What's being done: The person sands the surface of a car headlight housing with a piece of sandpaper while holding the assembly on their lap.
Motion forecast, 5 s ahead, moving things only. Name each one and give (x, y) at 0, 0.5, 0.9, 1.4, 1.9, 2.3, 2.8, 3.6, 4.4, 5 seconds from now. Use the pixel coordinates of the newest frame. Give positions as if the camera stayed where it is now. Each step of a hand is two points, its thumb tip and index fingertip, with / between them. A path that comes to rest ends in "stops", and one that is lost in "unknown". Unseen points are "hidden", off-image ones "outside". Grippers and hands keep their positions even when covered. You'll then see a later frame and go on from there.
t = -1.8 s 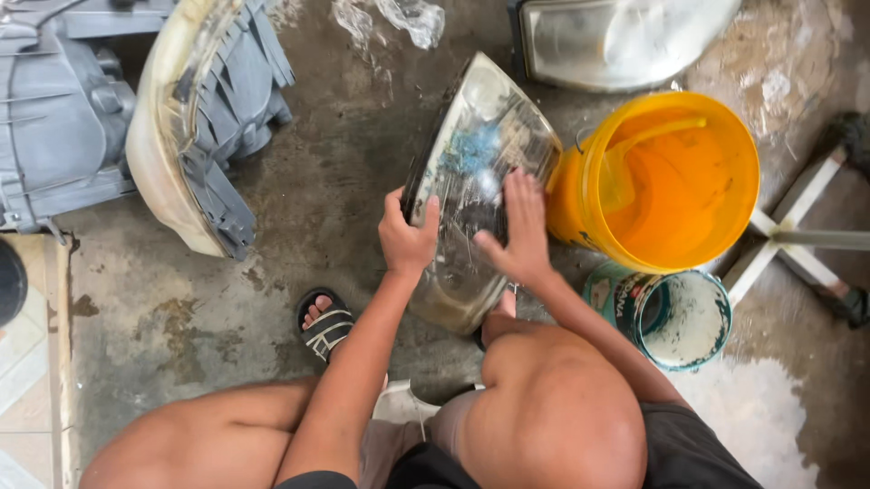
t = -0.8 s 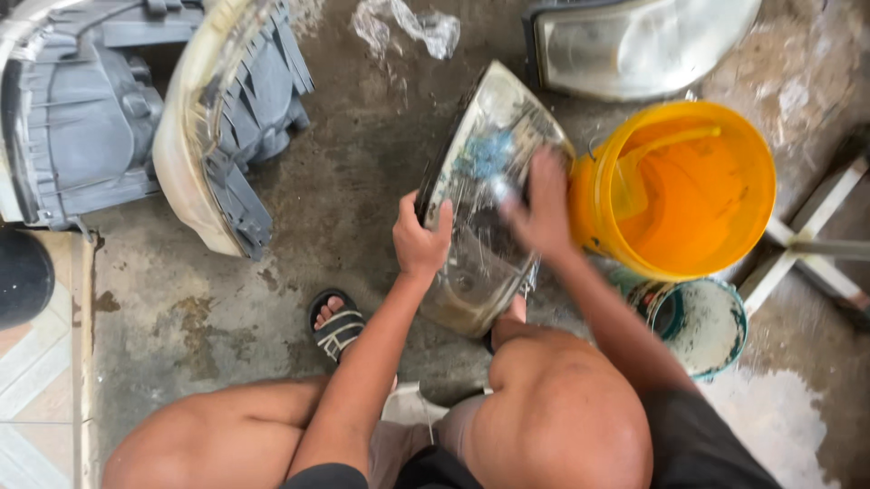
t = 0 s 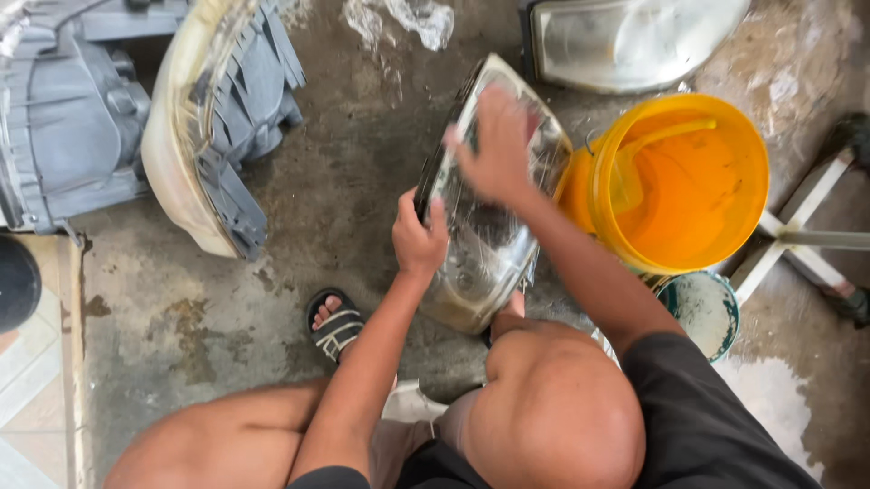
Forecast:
car headlight with yellowed lens and dark housing: (489, 190) (488, 185) (486, 195) (485, 189) (492, 186) (492, 189) (493, 186) (493, 190) (489, 193) (467, 191)
reddish-brown piece of sandpaper: (514, 115) (495, 117) (494, 143) (490, 188) (509, 211) (521, 232) (519, 249) (517, 216) (499, 215) (485, 213)
left hand: (436, 202)/(426, 192) (406, 202)/(413, 189) (380, 198)/(421, 182) (432, 198)/(424, 186) (453, 195)/(418, 183) (455, 200)/(421, 189) (458, 199)/(422, 190) (457, 202)/(422, 190) (428, 197)/(427, 185) (408, 196)/(402, 181)
right hand: (450, 126)/(477, 86) (454, 154)/(464, 106) (445, 189)/(459, 128) (445, 261)/(447, 185) (467, 284)/(477, 210) (500, 287)/(496, 230) (501, 301)/(496, 255) (475, 276)/(497, 206) (481, 268)/(467, 221) (469, 263)/(450, 216)

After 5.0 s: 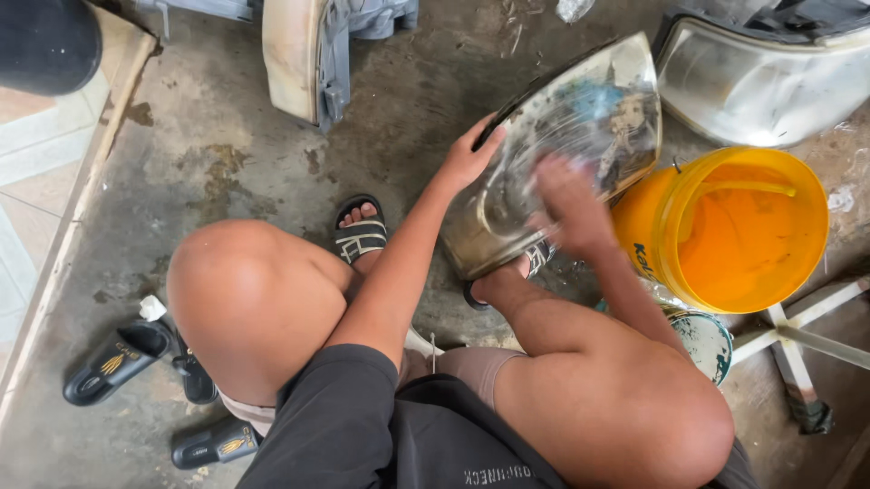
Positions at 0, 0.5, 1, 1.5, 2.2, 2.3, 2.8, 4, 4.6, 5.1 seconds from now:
reddish-brown piece of sandpaper: (564, 177) (506, 186) (512, 162) (535, 150) (515, 203) (571, 156) (541, 170) (591, 140) (602, 140) (593, 143)
left hand: (504, 128)/(497, 115) (499, 114)/(494, 102) (466, 96)/(500, 100) (479, 101)/(498, 100) (484, 108)/(488, 103) (489, 112)/(485, 99) (493, 115)/(485, 104) (487, 112)/(485, 100) (490, 112)/(485, 101) (484, 111)/(476, 101)
right hand: (524, 218)/(531, 165) (478, 242)/(476, 193) (471, 215)/(476, 163) (491, 210)/(503, 150) (514, 220)/(500, 212) (558, 182)/(555, 155) (539, 183)/(531, 163) (576, 163)/(577, 136) (590, 165)/(588, 137) (584, 167)/(589, 134)

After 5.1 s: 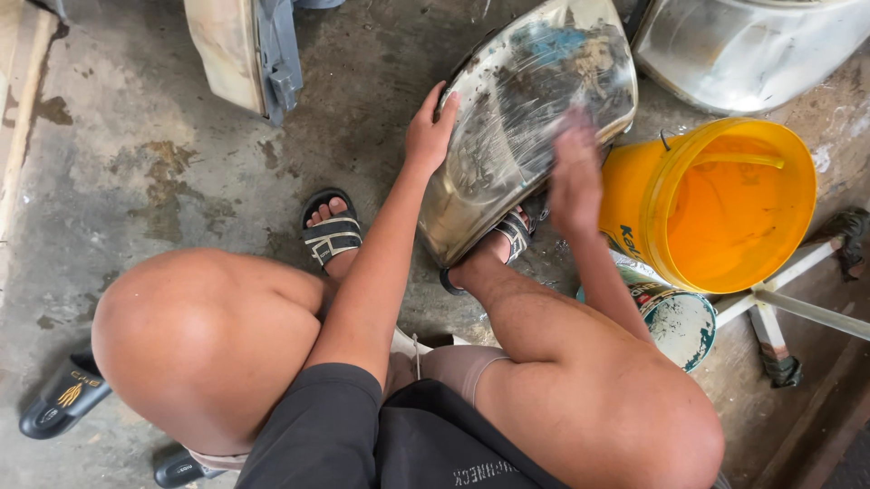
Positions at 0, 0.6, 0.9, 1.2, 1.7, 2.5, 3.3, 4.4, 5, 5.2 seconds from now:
car headlight with yellowed lens and dark housing: (525, 122) (518, 117) (494, 106) (495, 115) (489, 121) (507, 97) (504, 91) (501, 102) (493, 113) (493, 115)
reddish-brown piece of sandpaper: (576, 125) (529, 150) (482, 152) (479, 153) (408, 159) (471, 90) (460, 129) (460, 139) (448, 182) (469, 126)
left hand: (455, 95)/(445, 81) (474, 116)/(447, 90) (504, 173)/(481, 111) (480, 163)/(486, 129) (399, 158)/(411, 132) (488, 88)/(470, 67) (470, 119)/(452, 131) (465, 125)/(450, 141) (447, 161)/(436, 182) (465, 108)/(452, 123)
right hand: (568, 153)/(571, 115) (518, 196)/(511, 178) (630, 160)/(629, 135) (704, 81)/(716, 44) (507, 99)/(541, 68) (500, 85)/(534, 57) (508, 83)/(537, 52) (509, 81)/(535, 51) (512, 89)/(540, 64) (509, 91)/(538, 63)

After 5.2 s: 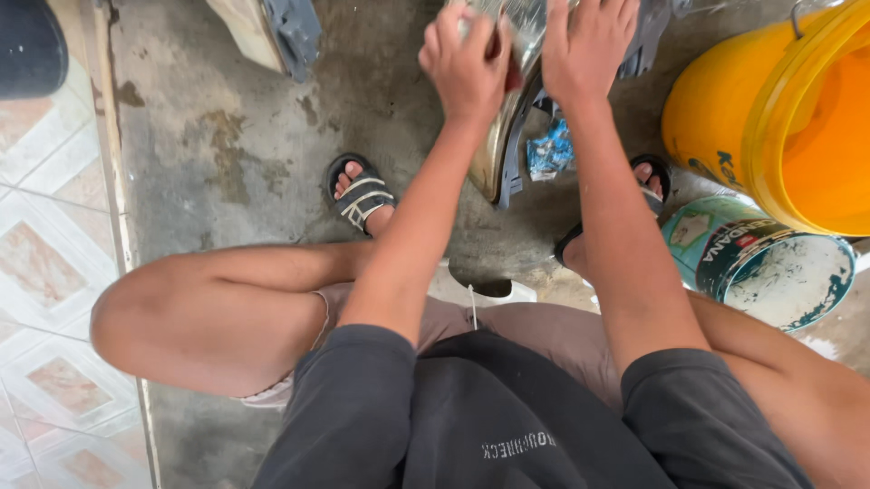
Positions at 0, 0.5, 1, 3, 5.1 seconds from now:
reddish-brown piece of sandpaper: (506, 61) (513, 64) (503, 95) (520, 107) (497, 173)
left hand: (500, 38)/(486, 60) (509, 46)/(498, 60) (502, 72)/(488, 93) (506, 102)/(503, 113) (486, 152)/(486, 161)

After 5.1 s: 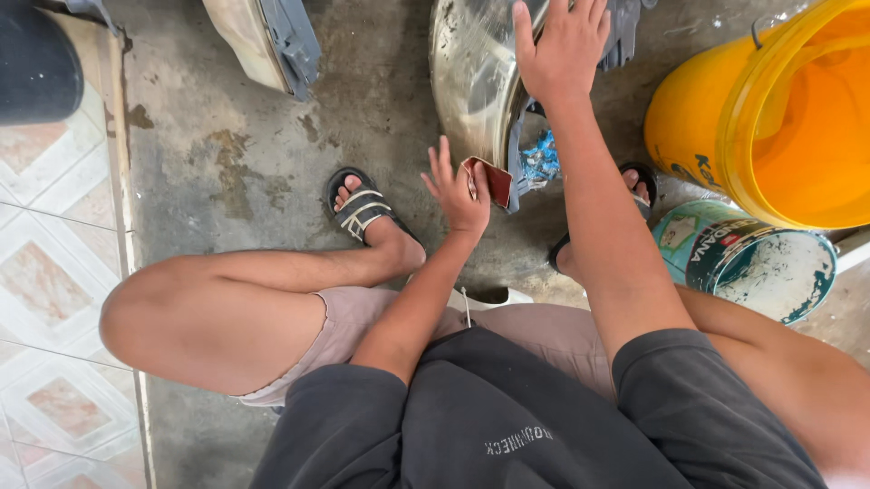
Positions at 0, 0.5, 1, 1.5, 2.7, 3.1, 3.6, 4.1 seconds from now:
reddish-brown piece of sandpaper: (489, 181) (490, 158) (504, 112) (496, 171) (488, 83) (476, 121) (483, 124) (480, 130)
left hand: (477, 161)/(479, 170) (476, 143)/(475, 143) (485, 113)/(481, 118) (483, 137)/(476, 142) (504, 48)/(490, 54) (483, 95)/(470, 114) (470, 97)/(468, 112) (467, 101)/(466, 120)

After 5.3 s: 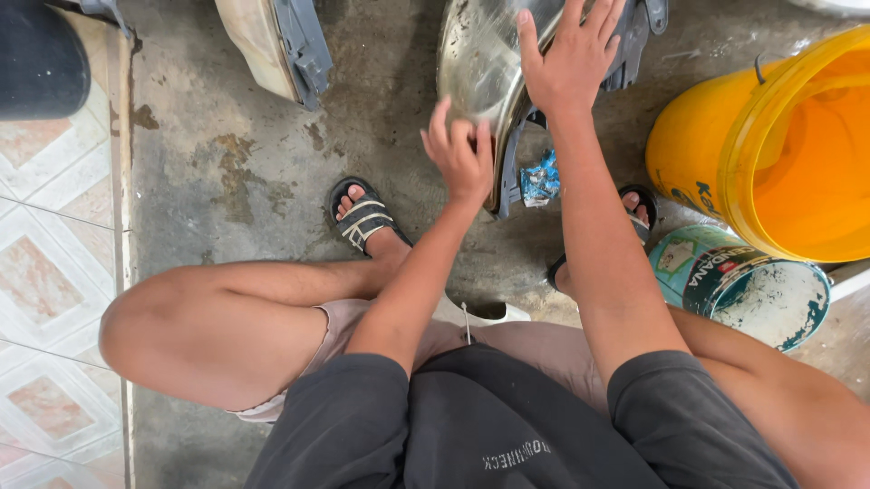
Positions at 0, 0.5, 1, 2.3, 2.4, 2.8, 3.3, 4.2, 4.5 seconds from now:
car headlight with yellowed lens and dark housing: (523, 52) (519, 46) (536, 39) outside outside outside outside outside outside
reddish-brown piece of sandpaper: (478, 143) (476, 143) (490, 137) (428, 35) outside outside outside outside outside
left hand: (480, 116)/(475, 132) (471, 117)/(466, 138) (491, 113)/(479, 129) outside outside outside outside outside outside
right hand: (523, 14)/outside (518, 10)/outside (536, 22)/outside (643, 46)/(622, 65) (631, 54)/(578, 60) (569, 79)/(521, 93) (454, 27)/(540, 71) outside outside

